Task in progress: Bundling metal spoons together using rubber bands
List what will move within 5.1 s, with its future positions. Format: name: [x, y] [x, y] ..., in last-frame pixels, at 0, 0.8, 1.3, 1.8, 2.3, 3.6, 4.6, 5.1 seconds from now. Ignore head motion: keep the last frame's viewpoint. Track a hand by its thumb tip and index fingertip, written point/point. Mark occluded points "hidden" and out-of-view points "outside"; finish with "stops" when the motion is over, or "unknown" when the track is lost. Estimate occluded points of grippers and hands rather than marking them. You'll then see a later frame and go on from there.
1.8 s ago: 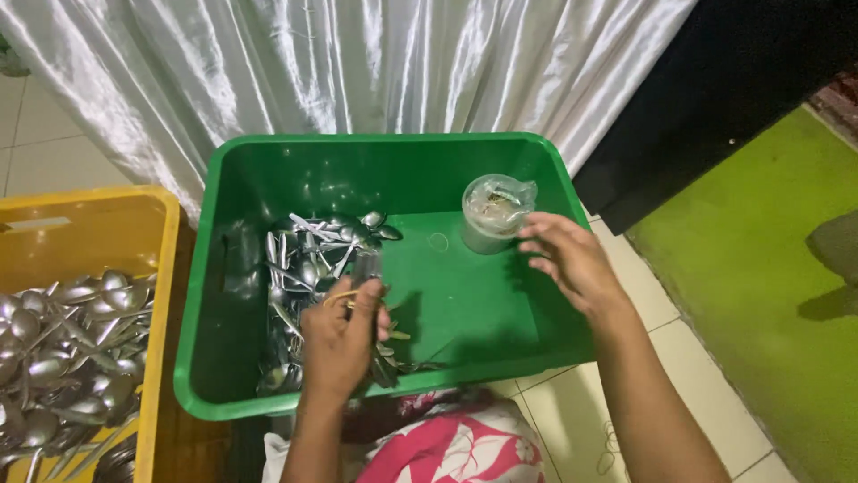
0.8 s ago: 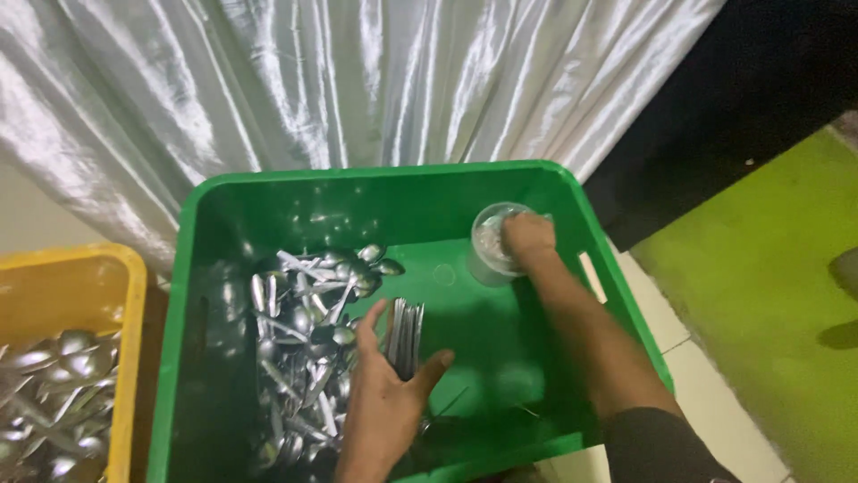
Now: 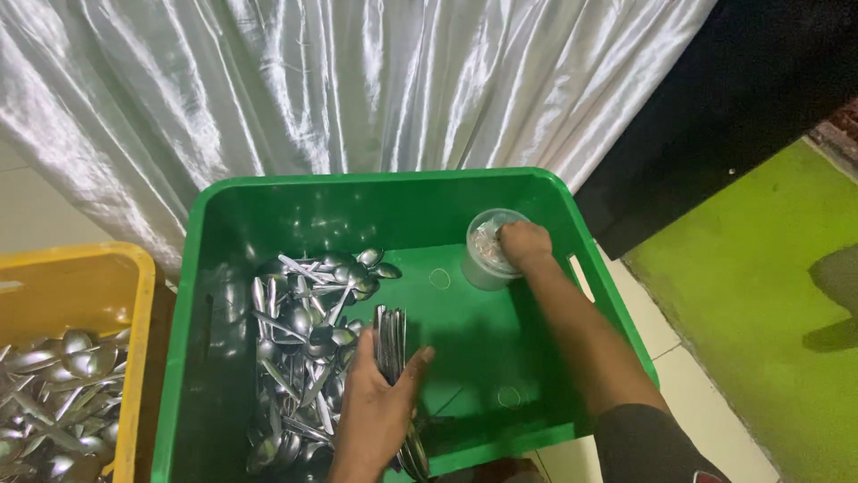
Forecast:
stacked bundle of metal spoons: [393, 369] [383, 372] [357, 366] [349, 367] [360, 366] [390, 387] [478, 439] [493, 461]
yellow rubber band: hidden [517, 297] [493, 348] [385, 439] [375, 433] [410, 463] [508, 411] [520, 470]
left hand: [427, 351]/[408, 344] [413, 349]/[391, 332] [385, 353]/[363, 340] [382, 346]/[355, 332] [399, 365]/[381, 341] [423, 393]/[430, 380] [494, 459]/outside [520, 473]/outside
right hand: [506, 238]/[511, 243] [530, 288]/[532, 295] [502, 344]/[481, 284] outside/[364, 407] [364, 458]/[374, 421] [384, 481]/[380, 471] [493, 432]/[465, 379] [481, 481]/[465, 443]

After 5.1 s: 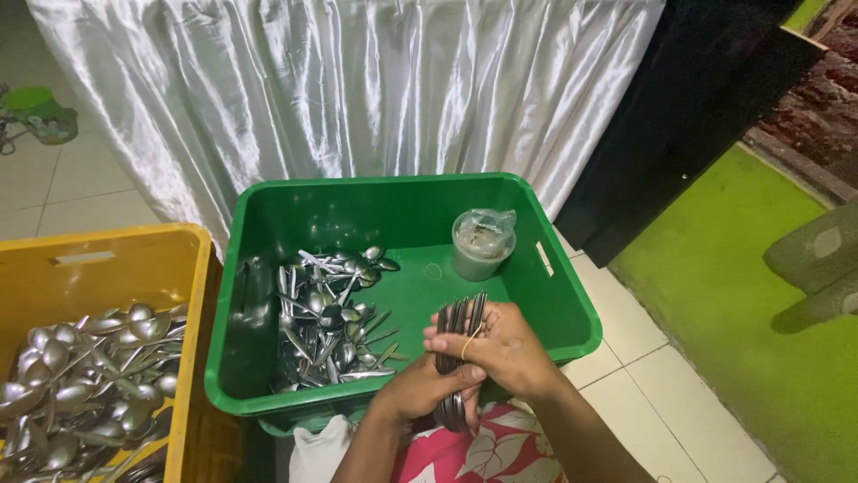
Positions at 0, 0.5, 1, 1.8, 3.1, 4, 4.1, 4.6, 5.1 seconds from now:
stacked bundle of metal spoons: [456, 352] [485, 312] [481, 321] [504, 353] [433, 311] [471, 342] [472, 341] [470, 322] [463, 321]
yellow rubber band: [469, 342] [503, 305] [525, 288] hidden [472, 330] [486, 330] [484, 330] [479, 309] [475, 312]
left hand: [480, 372]/[466, 389] [494, 373]/[487, 355] [480, 383]/[478, 372] [492, 403]/[496, 399] [434, 331]/[440, 357] [477, 370]/[463, 388] [478, 371]/[466, 389] [478, 346]/[469, 366] [473, 349]/[470, 369]
right hand: [441, 345]/[433, 328] [477, 297]/[472, 284] [508, 310]/[491, 263] [519, 331]/[498, 349] [551, 343]/[544, 362] [494, 315]/[478, 270] [492, 319]/[471, 287] [490, 294]/[472, 252] [484, 299]/[468, 261]

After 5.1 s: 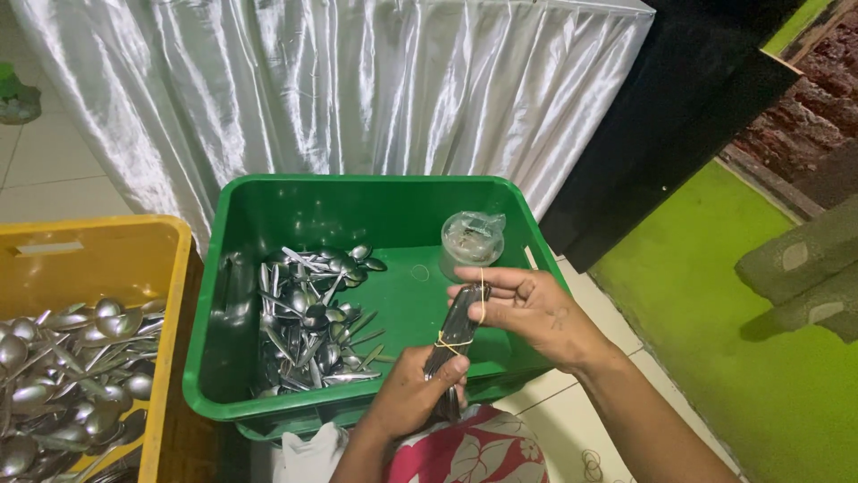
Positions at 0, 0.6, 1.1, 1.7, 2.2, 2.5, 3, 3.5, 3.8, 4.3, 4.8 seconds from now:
stacked bundle of metal spoons: [454, 335] [478, 384] [432, 364] [437, 338] [443, 357] [452, 360] [436, 389] [437, 364] [431, 375] [396, 381] [322, 407]
yellow rubber band: [466, 326] [476, 354] [454, 372] [452, 330] [448, 352] [451, 360] [442, 383] [447, 336] [439, 349] [399, 356] [312, 412]
left hand: [464, 364]/[460, 384] [488, 390]/[487, 399] [420, 344]/[441, 371] [451, 357]/[450, 361] [452, 370]/[447, 380] [456, 381]/[457, 382] [407, 409]/[418, 385] [432, 418]/[422, 393] [425, 429]/[415, 400] [393, 447]/[385, 405] [314, 482]/[270, 442]
right hand: [478, 315]/[461, 273] [474, 344]/[455, 330] [518, 400]/[513, 425] [472, 317]/[466, 280] [451, 319]/[436, 310] [462, 363]/[452, 351] [460, 383]/[447, 368] [428, 371]/[403, 366] [448, 355]/[411, 343] [406, 373]/[377, 367] [303, 445]/[279, 401]

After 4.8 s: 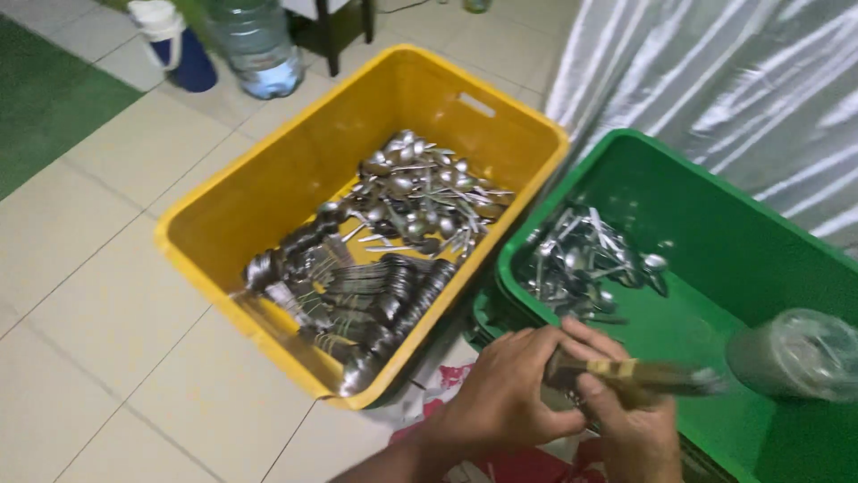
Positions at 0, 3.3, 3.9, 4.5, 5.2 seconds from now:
small bunch of metal spoons: hidden hidden hidden [613, 258] [669, 280]
left hand: [585, 417]/[572, 356] [489, 185]/[495, 160] [550, 287]/[558, 274] [608, 263]/[600, 267] [677, 249]/[660, 256]
right hand: [579, 380]/[573, 330] [753, 380]/[734, 368] [755, 352]/[761, 342] [745, 355]/[742, 342] [689, 283]/[720, 238]

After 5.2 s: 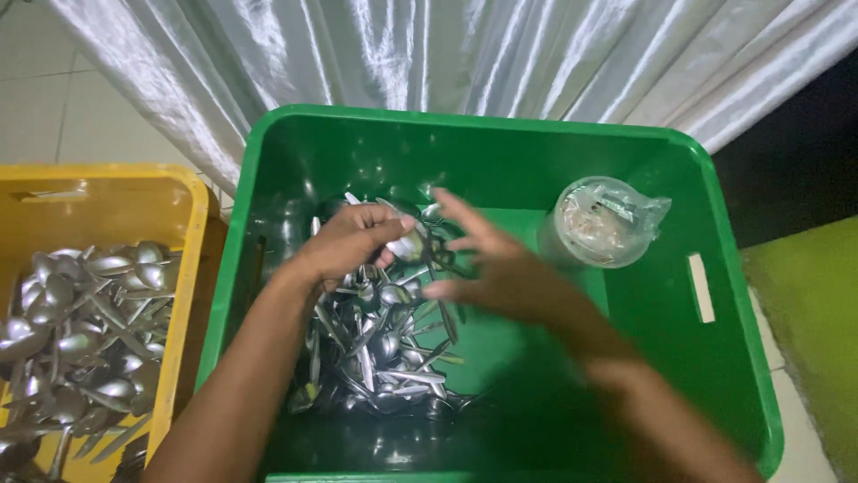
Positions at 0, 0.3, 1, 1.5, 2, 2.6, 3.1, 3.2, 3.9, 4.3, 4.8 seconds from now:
small bunch of metal spoons: [426, 262] [440, 268] [483, 284] [532, 275] [509, 275] [541, 254] [529, 257] [516, 254] [533, 265] [531, 284] [508, 296]
left hand: [410, 223]/[403, 238] [423, 227]/[420, 245] [438, 242]/[438, 243] [411, 293]/[403, 280] [433, 259]/[426, 259] [420, 290]/[412, 289] [456, 255]/[458, 251] [466, 259]/[466, 255] [409, 337]/[402, 327] [424, 301]/[412, 302] [440, 214]/[435, 210]
right hand: [423, 301]/[436, 191] [405, 267]/[394, 199] [456, 237]/[454, 228] [514, 223]/[506, 200] [477, 225]/[486, 215] [551, 208]/[546, 189] [496, 215]/[510, 210] [497, 214]/[506, 215] [531, 212]/[526, 193] [509, 227]/[504, 214] [472, 222]/[467, 240]

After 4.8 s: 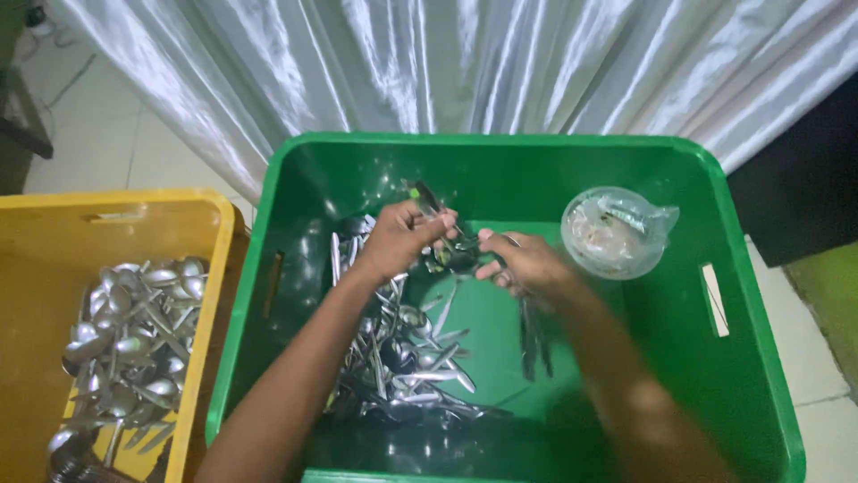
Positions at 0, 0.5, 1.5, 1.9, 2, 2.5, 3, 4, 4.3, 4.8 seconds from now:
small bunch of metal spoons: [526, 302] [494, 274] [526, 276] [524, 285] [512, 291] [530, 269] [525, 269] [540, 280] [531, 290] [501, 280]
left hand: [453, 222]/[449, 218] [480, 273]/[477, 270] [418, 300]/[418, 301] [436, 222]/[424, 238] [449, 232]/[441, 241] [435, 280]/[413, 283] [425, 317]/[430, 291] [413, 359]/[437, 336] [452, 230]/[448, 228] [505, 271]/[501, 259]
right hand: [486, 229]/[485, 247] [509, 205]/[507, 215] [526, 214]/[519, 196] [502, 226]/[496, 210] [478, 244]/[480, 215] [532, 230]/[511, 210] [494, 266]/[497, 253] [556, 211]/[542, 209] [532, 217]/[531, 219] [509, 231]/[512, 226]

